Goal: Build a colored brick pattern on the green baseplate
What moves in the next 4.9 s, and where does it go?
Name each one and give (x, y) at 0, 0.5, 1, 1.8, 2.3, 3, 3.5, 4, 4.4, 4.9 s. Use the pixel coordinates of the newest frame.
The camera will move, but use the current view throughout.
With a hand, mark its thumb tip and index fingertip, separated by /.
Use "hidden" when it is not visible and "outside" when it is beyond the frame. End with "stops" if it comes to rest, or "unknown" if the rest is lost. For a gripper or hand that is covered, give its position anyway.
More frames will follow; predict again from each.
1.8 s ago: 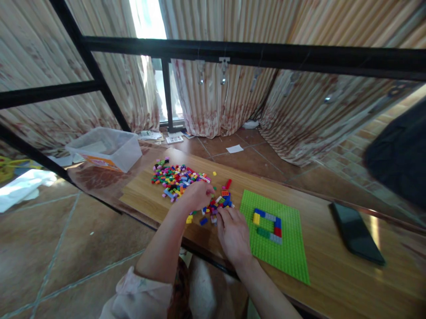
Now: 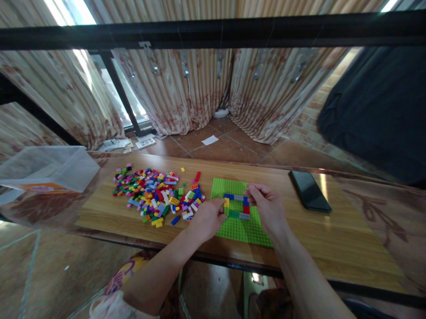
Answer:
small lime green brick: (225, 211) (221, 202) (221, 201) (222, 206) hidden hidden hidden hidden hidden hidden
left hand: (223, 216)/(227, 205) (220, 208)/(224, 200) (228, 207)/(224, 200) (227, 210)/(224, 206) (202, 188)/(205, 184) (192, 203)/(200, 194) (189, 200)/(197, 193) (190, 198)/(198, 193) (154, 188)/(150, 187) (159, 187)/(163, 186)
right hand: (248, 185)/(245, 188) (251, 185)/(248, 188) (256, 186)/(254, 188) (250, 190)/(248, 191) (231, 203)/(230, 191) (224, 214)/(223, 203) (223, 216)/(222, 205) (223, 217)/(224, 206) (224, 216)/(224, 206) (222, 210)/(223, 202)

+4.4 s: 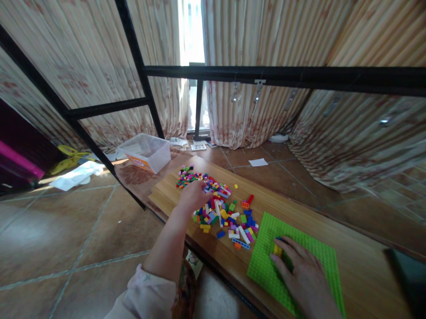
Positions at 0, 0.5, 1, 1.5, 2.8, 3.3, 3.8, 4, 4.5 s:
small orange brick: hidden hidden (284, 234) (288, 241) (291, 239) (291, 243) (323, 237) (345, 244) (325, 243)
left hand: (212, 193)/(207, 189) (219, 194)/(222, 195) (287, 236)/(286, 230) (298, 241)/(291, 241) (302, 244)/(288, 250) (303, 248)/(290, 253) (282, 226)/(278, 234) (248, 205)/(249, 212) (235, 203)/(239, 199)
right hand: (274, 255)/(275, 243) (276, 249)/(275, 239) (284, 240)/(282, 228) (283, 244)/(284, 231) (284, 246)/(286, 235) (284, 250)/(286, 239) (320, 242)/(324, 235) (346, 245)/(347, 240) (330, 245)/(326, 237)

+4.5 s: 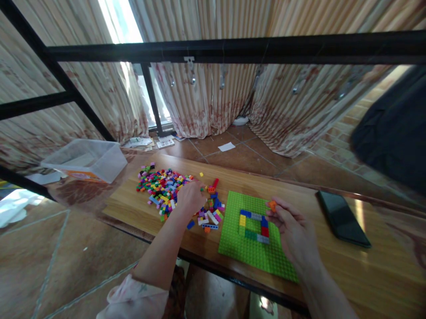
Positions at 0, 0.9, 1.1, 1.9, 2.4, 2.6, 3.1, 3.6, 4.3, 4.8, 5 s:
small orange brick: (272, 205) (286, 204) (285, 205) (284, 207) (282, 206) (282, 206) (281, 206) (279, 207) (273, 208) hidden hidden
long red brick: hidden (250, 201) (257, 215) (263, 218) hidden hidden hidden (254, 218) stops
left hand: (200, 192)/(205, 187) (247, 202)/(251, 204) (252, 215)/(256, 217) (259, 221)/(260, 223) (260, 221)/(259, 222) (258, 221)/(259, 221) (255, 217)/(256, 221) (240, 207)/(252, 201) (252, 213)/(252, 213) stops
right hand: (275, 205)/(273, 200) (288, 203)/(285, 199) (288, 204)/(284, 201) (286, 205)/(283, 201) (285, 205)/(282, 201) (285, 205)/(281, 201) (284, 206)/(280, 202) (282, 207)/(280, 203) (273, 211)/(273, 205) (262, 212)/(267, 218) (259, 215)/(263, 220)

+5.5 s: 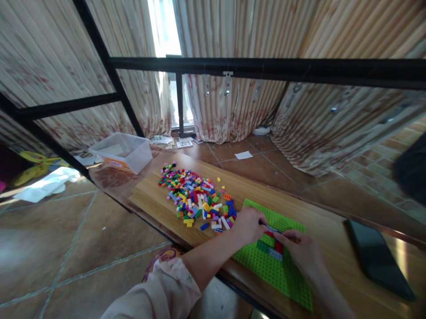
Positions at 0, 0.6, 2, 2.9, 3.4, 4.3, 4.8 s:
long white brick: hidden hidden (234, 200) (263, 233) stops
left hand: (267, 228)/(266, 227) (191, 197)/(201, 195) (231, 204)/(230, 206) (255, 217)/(253, 225) (258, 226)/(257, 223) stops
right hand: (273, 231)/(277, 239) (276, 226)/(277, 231) (286, 221)/(280, 219) (271, 235)/(267, 238) (269, 234)/(265, 239) (267, 229)/(271, 239) (266, 230)/(272, 236)

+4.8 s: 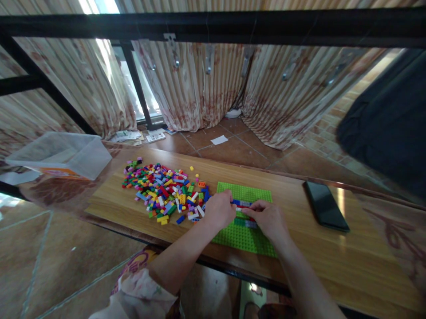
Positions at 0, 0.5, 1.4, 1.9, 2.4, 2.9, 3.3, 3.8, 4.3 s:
small orange brick: hidden hidden hidden (251, 211) (248, 213) (250, 213) (254, 213) (262, 212) (251, 205)
left hand: (232, 205)/(231, 202) (232, 205)/(231, 202) (235, 205)/(234, 202) (184, 191)/(187, 191) (183, 198)/(189, 199) (171, 208)/(182, 206) (175, 207)/(182, 207) (186, 193)/(187, 195) (185, 193)/(184, 196)
right hand: (242, 208)/(248, 213) (257, 198)/(257, 212) (249, 205)/(251, 215) (247, 197)/(242, 199) (245, 199)/(239, 201) (247, 198)/(242, 201) (252, 196)/(245, 200) (258, 195)/(253, 199) (252, 205)/(249, 200)

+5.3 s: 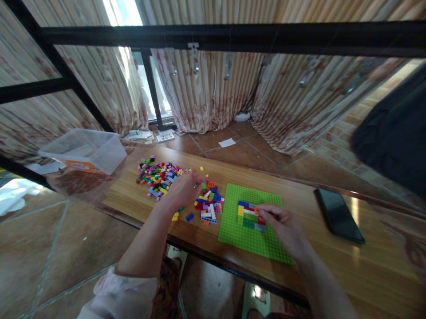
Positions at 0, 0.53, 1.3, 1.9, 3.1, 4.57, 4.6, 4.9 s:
small orange brick: (257, 212) (247, 216) stops
left hand: (200, 186)/(204, 186) (230, 206)/(232, 209) (234, 216)/(236, 218) stops
right hand: (260, 211)/(254, 209) (250, 214)/(246, 212) (250, 212)/(244, 212) (246, 210)/(242, 210) (246, 209)/(245, 206) (245, 216)/(239, 210) stops

